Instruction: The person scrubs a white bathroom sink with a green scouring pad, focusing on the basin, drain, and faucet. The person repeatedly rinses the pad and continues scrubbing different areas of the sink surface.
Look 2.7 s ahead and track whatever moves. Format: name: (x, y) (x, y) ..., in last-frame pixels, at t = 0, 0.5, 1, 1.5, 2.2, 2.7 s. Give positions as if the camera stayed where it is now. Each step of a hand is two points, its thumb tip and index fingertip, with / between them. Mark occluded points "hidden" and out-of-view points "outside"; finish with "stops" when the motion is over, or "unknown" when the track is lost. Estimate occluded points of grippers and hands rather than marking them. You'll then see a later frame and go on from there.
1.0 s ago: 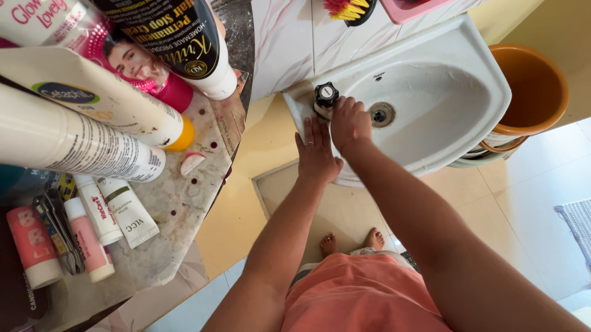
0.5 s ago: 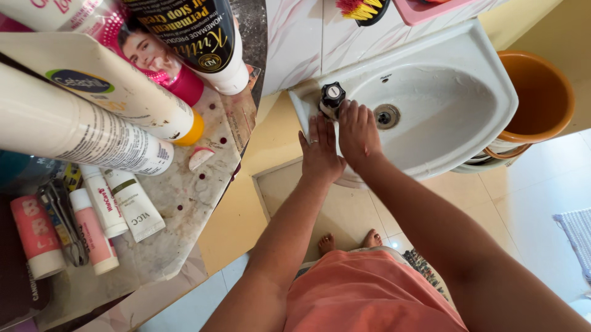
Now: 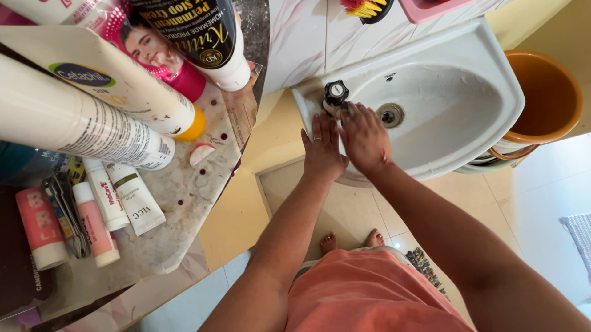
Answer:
green scouring pad: (344, 110) (362, 121) (353, 102) (345, 108) (362, 98) (326, 77)
right hand: (341, 129)/(344, 112) (354, 131)/(366, 107) (338, 109)/(349, 108) (344, 123)/(355, 107) (349, 94)/(366, 74) (315, 74)/(328, 84)

